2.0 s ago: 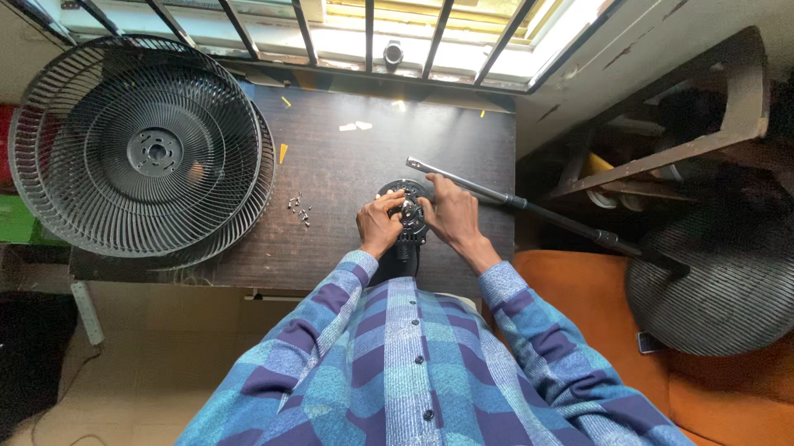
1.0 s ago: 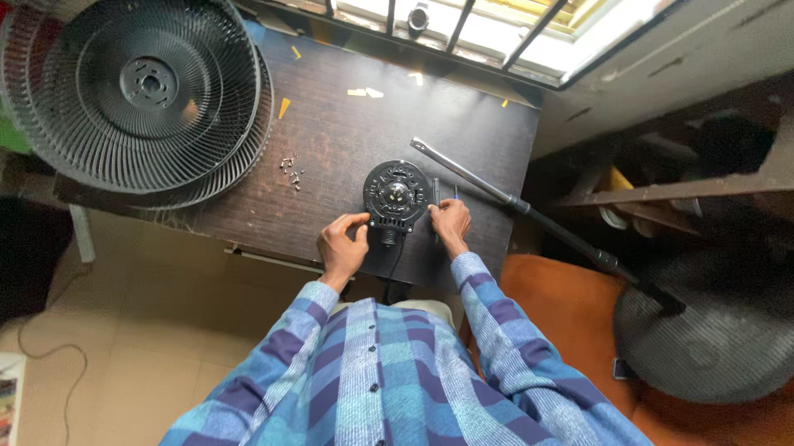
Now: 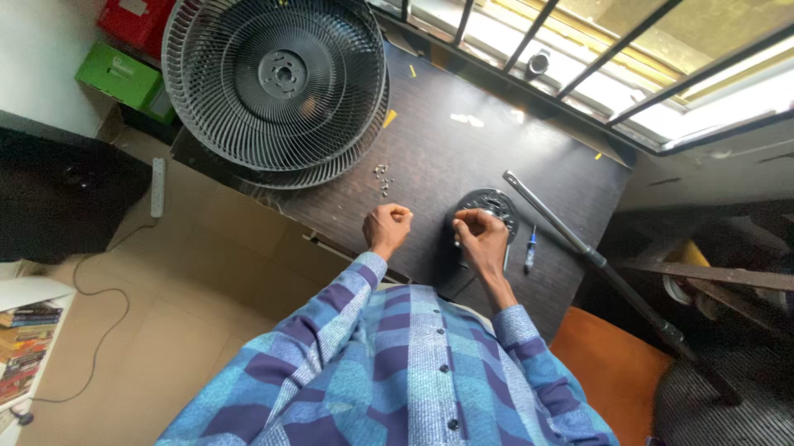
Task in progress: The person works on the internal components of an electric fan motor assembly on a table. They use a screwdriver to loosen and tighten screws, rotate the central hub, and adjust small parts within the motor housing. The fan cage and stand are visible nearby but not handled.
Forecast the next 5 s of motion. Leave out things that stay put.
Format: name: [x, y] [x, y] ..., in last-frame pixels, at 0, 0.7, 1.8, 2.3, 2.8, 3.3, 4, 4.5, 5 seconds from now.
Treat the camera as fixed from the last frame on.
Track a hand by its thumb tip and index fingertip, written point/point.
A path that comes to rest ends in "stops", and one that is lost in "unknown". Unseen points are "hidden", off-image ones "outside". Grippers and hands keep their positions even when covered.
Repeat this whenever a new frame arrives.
black round fan motor: [486, 213] [486, 213] [486, 213] [486, 213] [486, 213] [486, 228] stops
left hand: [410, 214]/[406, 214] [386, 188]/[382, 183] [485, 240]/[482, 251] [489, 247]/[479, 260] [480, 198]/[483, 179] [471, 207]/[461, 192] [456, 240]/[454, 225] [485, 237]/[489, 231] [482, 235]/[487, 230]
right hand: [457, 220]/[457, 216] [445, 227]/[449, 219] [491, 248]/[490, 245] [496, 257]/[496, 256] [496, 265]/[483, 265] [512, 258]/[506, 258] [529, 235]/[525, 234] [496, 246]/[496, 245] [492, 248]/[494, 246]

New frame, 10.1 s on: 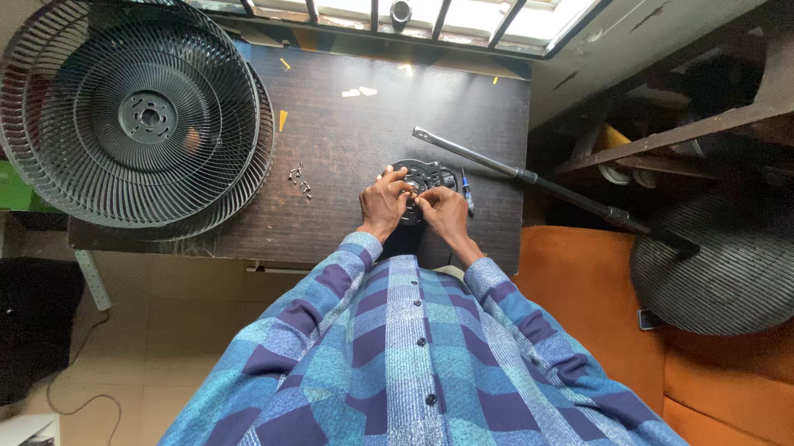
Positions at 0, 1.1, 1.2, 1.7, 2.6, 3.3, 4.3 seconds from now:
black-handled screwdriver: hidden hidden hidden hidden [455, 200] [454, 175] [430, 189]
left hand: [408, 192]/[408, 187] [409, 193]/[408, 189] [408, 192]/[408, 190] [408, 192]/[409, 189] [397, 198]/[400, 193] [449, 210]/[441, 203] [401, 210]/[395, 194]
right hand: [418, 200]/[422, 197] [418, 203]/[422, 199] [419, 203]/[422, 200] [436, 192]/[436, 195] [447, 188]/[456, 186] [454, 190]/[453, 185] [421, 192]/[422, 186]

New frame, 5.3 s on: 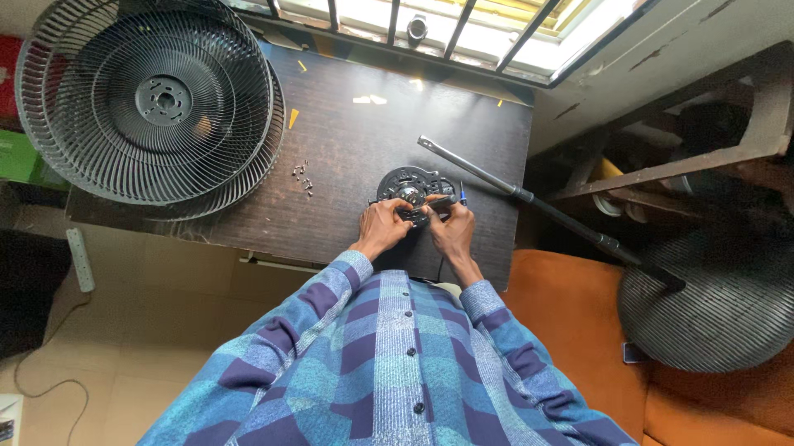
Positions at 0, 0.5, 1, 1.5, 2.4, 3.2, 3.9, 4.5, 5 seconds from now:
right hand: [424, 206]/[428, 199] [431, 204]/[434, 197] [431, 205]/[434, 199] [432, 204]/[435, 196] [416, 208]/[428, 206] [420, 206]/[425, 201] [406, 207]/[431, 217] [420, 204]/[434, 205] [410, 197]/[442, 215]

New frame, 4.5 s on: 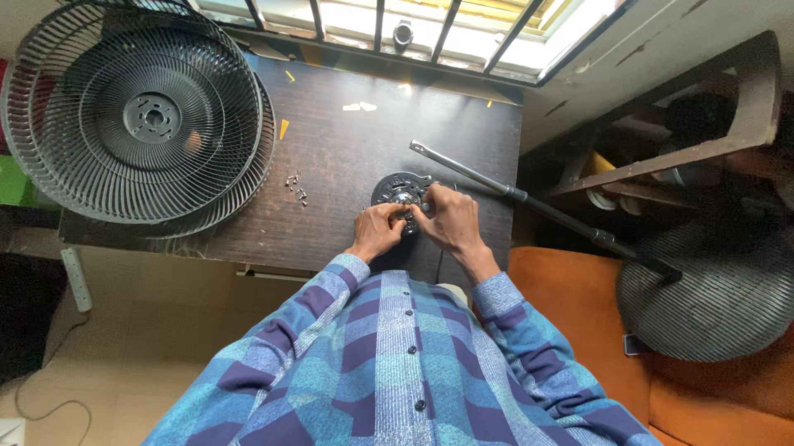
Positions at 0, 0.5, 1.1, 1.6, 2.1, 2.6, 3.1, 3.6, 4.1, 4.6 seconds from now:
black round fan motor: [403, 199] [406, 200] [404, 199] [405, 197] [407, 197] [405, 200] [406, 194] [404, 177] stops
black-handled screwdriver: [424, 208] [416, 209] [421, 210] [423, 206] [422, 207] [421, 204] [419, 197] [414, 183] [415, 176] [417, 178]
left hand: [404, 222]/[407, 208] [414, 218]/[409, 217] [413, 221]/[412, 213] [418, 216]/[418, 209] [420, 220]/[418, 200] [408, 229]/[396, 181] [407, 230]/[394, 173] [399, 211]/[389, 157] [398, 211]/[392, 167] [408, 188]/[407, 183]
right hand: [415, 207]/[429, 207] [405, 200]/[438, 216] [420, 212]/[425, 207] [415, 204]/[427, 191] [420, 211]/[421, 203] [411, 201]/[428, 197] [415, 198]/[424, 195] [410, 190]/[420, 181] [420, 186]/[413, 164] [418, 186]/[415, 155]

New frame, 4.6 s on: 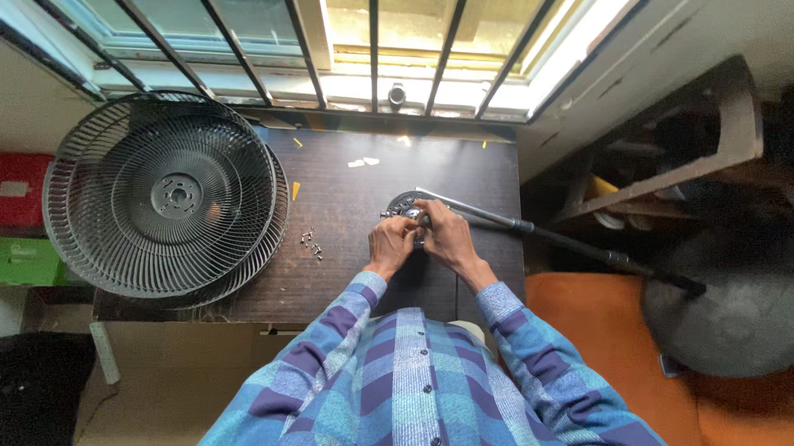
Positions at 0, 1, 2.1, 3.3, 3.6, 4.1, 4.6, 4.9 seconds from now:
black round fan motor: [409, 216] [426, 210] [426, 210] [413, 220] [413, 221] [412, 229] stops
coiled black power cord with plug: hidden [457, 312] [512, 245] [503, 266] stops
left hand: [414, 230]/[413, 226] [425, 216]/[431, 211] [424, 223]/[427, 217] [392, 215]/[385, 206] [396, 217]/[389, 209] [385, 236]/[383, 230] [407, 253]/[405, 236] [406, 256]/[409, 238]
right hand: [423, 229]/[417, 201] [468, 301]/[468, 305] [511, 253]/[516, 249] [426, 227]/[434, 220] [420, 230]/[430, 221] [422, 237]/[422, 224] [411, 229]/[406, 210] [414, 220]/[413, 204]

